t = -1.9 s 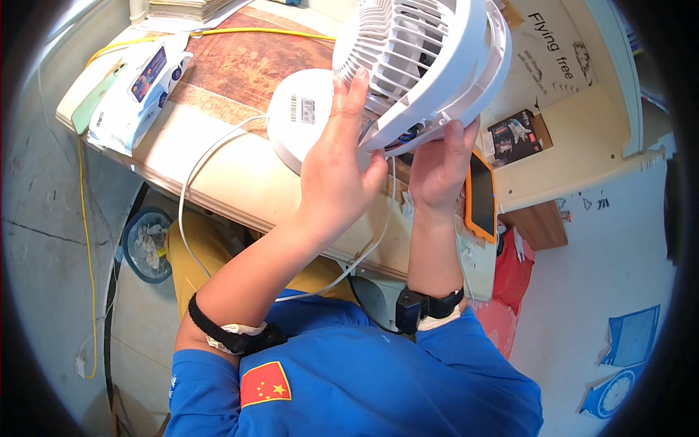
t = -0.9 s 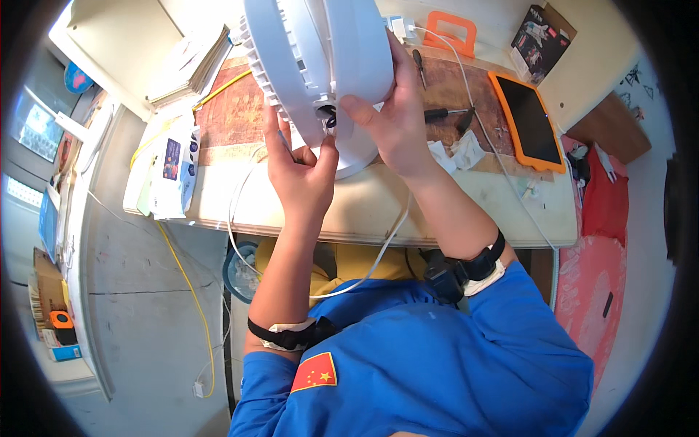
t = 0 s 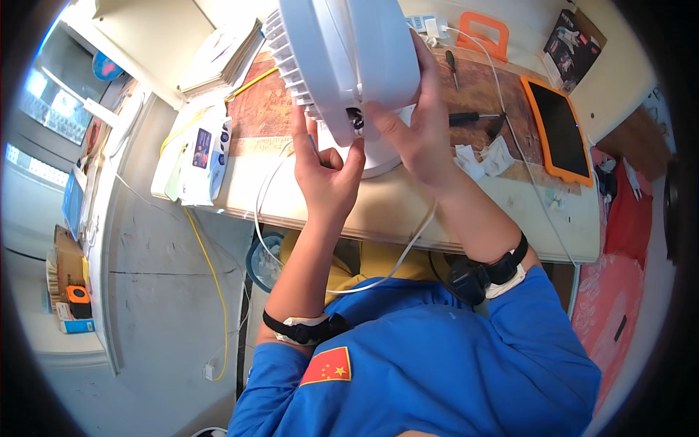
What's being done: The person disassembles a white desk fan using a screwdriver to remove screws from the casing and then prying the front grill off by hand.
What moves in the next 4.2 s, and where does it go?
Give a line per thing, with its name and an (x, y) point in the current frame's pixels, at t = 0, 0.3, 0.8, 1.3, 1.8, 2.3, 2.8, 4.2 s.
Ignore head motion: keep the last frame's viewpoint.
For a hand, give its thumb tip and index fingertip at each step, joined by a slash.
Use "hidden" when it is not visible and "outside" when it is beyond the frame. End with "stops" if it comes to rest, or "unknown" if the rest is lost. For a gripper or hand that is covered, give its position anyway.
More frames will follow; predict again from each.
white desk fan: (345, 66) (346, 72) (346, 68) (348, 66) (347, 68) (348, 67) (358, 64) (382, 61)
small screwdriver with black collar: hidden hidden (330, 138) (328, 133) (329, 138) (330, 143) (295, 175) (342, 164)
left hand: (355, 146)/(291, 104) (359, 141)/(295, 101) (371, 141)/(307, 99) (367, 135)/(307, 93) (368, 135)/(310, 100) (366, 139)/(310, 104) (300, 165)/(326, 145) (350, 168)/(341, 156)
right hand: (362, 109)/(407, 38) (365, 106)/(404, 33) (377, 100)/(416, 29) (385, 95)/(421, 38) (383, 102)/(419, 38) (386, 100)/(418, 33) (396, 94)/(426, 41) (434, 99)/(460, 54)

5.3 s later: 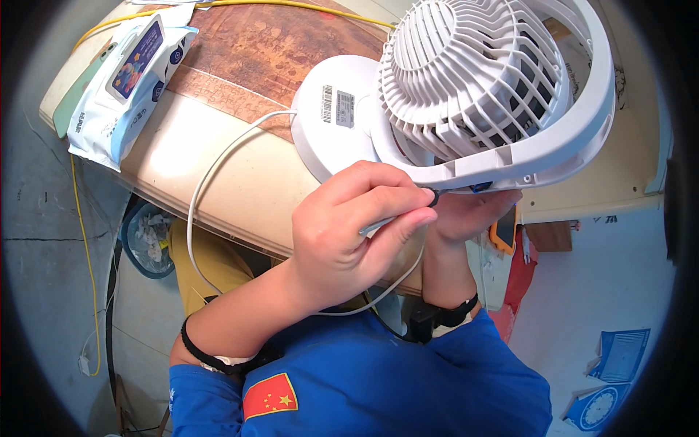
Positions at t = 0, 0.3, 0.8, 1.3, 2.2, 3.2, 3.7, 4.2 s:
white desk fan: (464, 98) (463, 101) (466, 105) (468, 105) (469, 104) (463, 101) (478, 105) (481, 102)
small screwdriver with black collar: (417, 205) (409, 213) (426, 209) (426, 207) (418, 214) (288, 62) (241, 113) (241, 113)
left hand: (416, 213)/(421, 198) (412, 232)/(417, 208) (428, 227)/(432, 201) (423, 239)/(438, 215) (407, 246)/(417, 231) (301, 66)/(272, 72) (411, 151)/(432, 37) (438, 175)/(456, 51)
right hand: (518, 194)/(520, 149) (523, 199)/(524, 151) (517, 196)/(517, 154) (519, 201)/(520, 160) (485, 178)/(517, 161) (502, 178)/(518, 130) (500, 175)/(516, 126) (512, 167)/(523, 123)

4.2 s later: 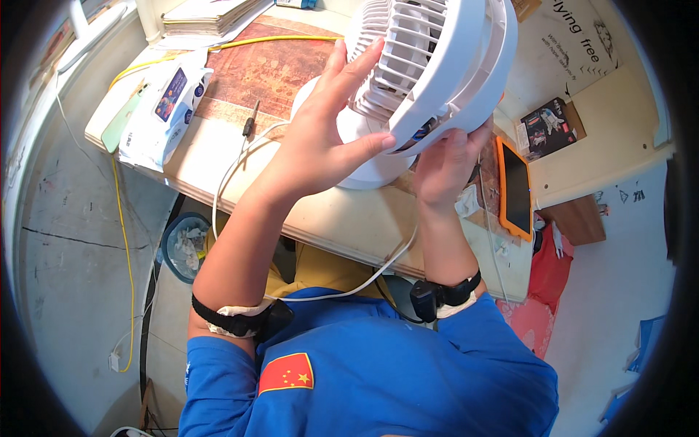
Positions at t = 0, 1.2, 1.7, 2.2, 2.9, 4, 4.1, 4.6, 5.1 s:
white desk fan: (417, 81) (414, 95) (415, 93) (412, 87) (415, 82) (412, 91) (413, 92) (415, 80) (416, 81)
left hand: (392, 147)/(377, 48) (402, 127)/(384, 44) (400, 125)/(377, 44) (401, 126)/(375, 41) (399, 116)/(411, 68) (389, 135)/(416, 67) (387, 135)/(418, 68) (390, 136)/(422, 73) (397, 141)/(372, 63)
right hand: (461, 128)/(480, 92) (441, 117)/(474, 71) (437, 117)/(470, 70) (429, 113)/(463, 74) (439, 115)/(471, 78) (424, 129)/(467, 77) (421, 132)/(467, 77) (439, 113)/(466, 84) (399, 147)/(490, 96)

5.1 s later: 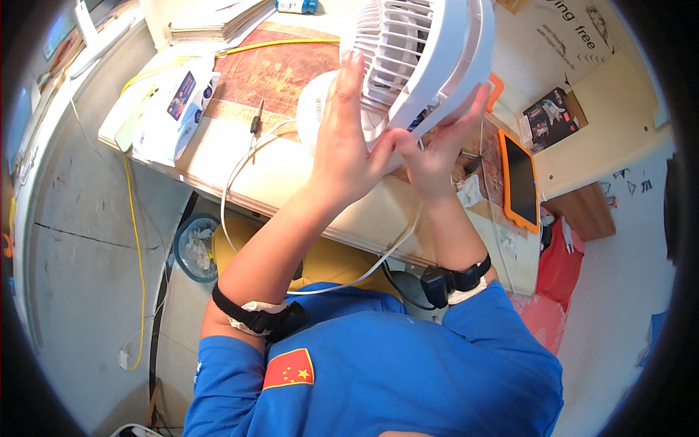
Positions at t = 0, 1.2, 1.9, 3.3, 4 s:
white desk fan: (406, 72) (409, 68) (418, 87) (388, 74) (380, 66)
left hand: (393, 130)/(363, 58) (373, 131)/(361, 63) (326, 42)/(352, 43) (321, 74)/(302, 43) (304, 64)/(300, 36)
right hand: (393, 133)/(480, 82) (383, 102)/(459, 79) (440, 149)/(502, 104) (459, 86)/(464, 77) (451, 95)/(415, 87)

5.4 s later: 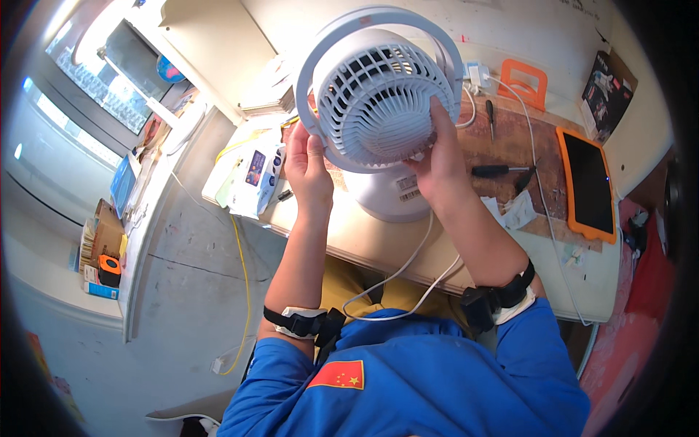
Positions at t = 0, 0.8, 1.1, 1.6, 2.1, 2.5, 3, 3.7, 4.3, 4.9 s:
white desk fan: (382, 109) (387, 110) (394, 113) (389, 112) (389, 115) (401, 127) (394, 142) (387, 126) (390, 123) (393, 124)
left hand: (310, 135)/(313, 119) (308, 89)/(299, 73) (323, 133)/(314, 118) (325, 140)/(323, 125) (334, 108)/(339, 111) (367, 186)/(365, 179) (401, 208)/(378, 193) (394, 189)/(372, 170) (400, 195)/(377, 170) (401, 197)/(382, 171)
right hand: (437, 99)/(420, 104) (444, 102)/(424, 104) (444, 123)/(434, 123) (449, 94)/(433, 88) (461, 141)/(443, 136) (441, 182)/(439, 169) (407, 205)/(423, 197) (399, 187)/(419, 176) (411, 190)/(424, 172) (413, 198)/(423, 177)

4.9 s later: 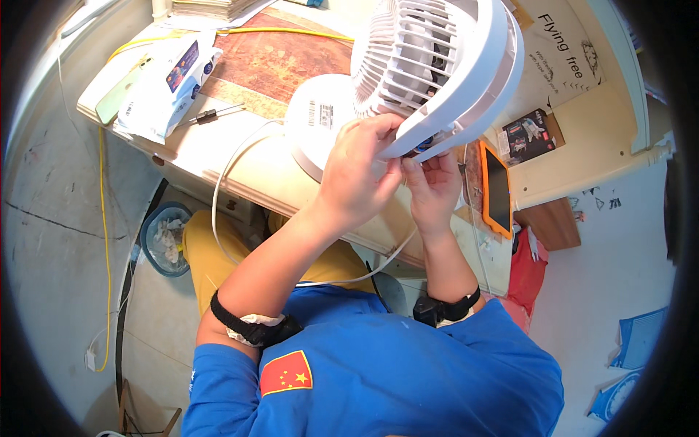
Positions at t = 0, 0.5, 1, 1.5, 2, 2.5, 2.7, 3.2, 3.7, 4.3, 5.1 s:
left hand: (394, 157)/(398, 123) (402, 153)/(397, 122) (411, 152)/(402, 125) (419, 149)/(402, 126) (420, 148)/(404, 128) (416, 145)/(398, 125) (413, 146)/(397, 126) (408, 142)/(396, 118) (400, 135)/(387, 112) (398, 130)/(386, 110) (395, 123)/(384, 101)
right hand: (402, 161)/(418, 143) (406, 163)/(419, 132) (405, 159)/(420, 137) (409, 162)/(423, 141) (409, 172)/(425, 144) (445, 129)/(530, 72) (428, 131)/(520, 53) (447, 127)/(510, 63) (443, 131)/(474, 102) (425, 142)/(439, 124) (429, 138)/(435, 123)

